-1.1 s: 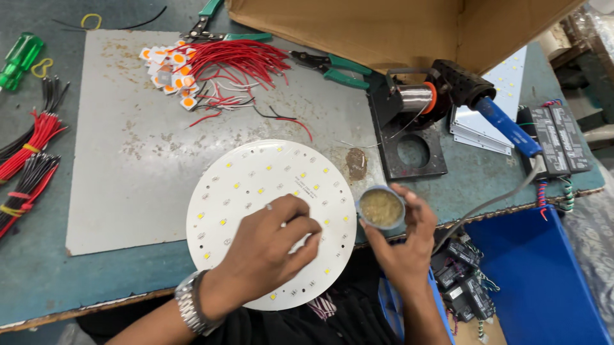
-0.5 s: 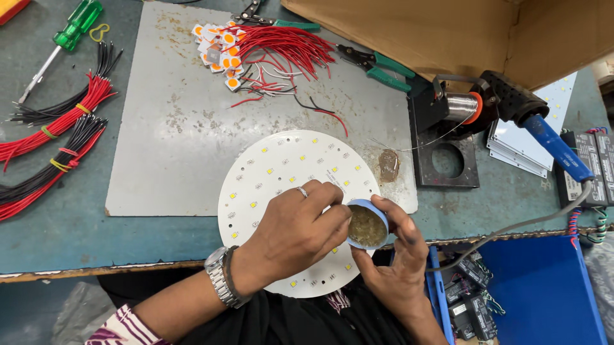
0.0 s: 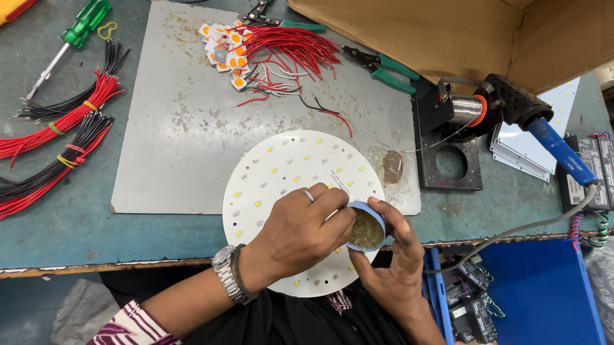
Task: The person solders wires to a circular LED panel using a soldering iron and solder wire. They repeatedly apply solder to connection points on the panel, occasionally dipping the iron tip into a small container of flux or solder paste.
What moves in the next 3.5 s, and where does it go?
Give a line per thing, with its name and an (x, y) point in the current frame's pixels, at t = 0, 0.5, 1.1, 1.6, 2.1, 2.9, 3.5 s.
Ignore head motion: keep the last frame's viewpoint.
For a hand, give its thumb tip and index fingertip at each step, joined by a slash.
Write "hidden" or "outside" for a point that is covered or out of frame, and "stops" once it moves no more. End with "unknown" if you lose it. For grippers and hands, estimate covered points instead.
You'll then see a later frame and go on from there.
small blue flux container: (365, 227) (368, 219) (400, 184) stops
blue-handled soldering iron: (540, 128) (540, 128) (540, 128) (545, 134) (571, 209) (360, 184) (349, 196)
short thin wire piece: hidden (349, 220) (267, 195) (257, 176) hidden hidden hidden
left hand: (347, 226)/(348, 216) (341, 230)/(340, 216) (261, 205)/(258, 194) (248, 184)/(247, 176) (262, 158)/(260, 153) (273, 164)/(271, 160) (284, 148)/(281, 143)
right hand: (349, 247)/(399, 223) (355, 240)/(409, 198) (452, 186)/(502, 172) (534, 126)/(545, 119) (590, 214)/(593, 198) (365, 205)/(371, 178) (347, 214)/(353, 189)

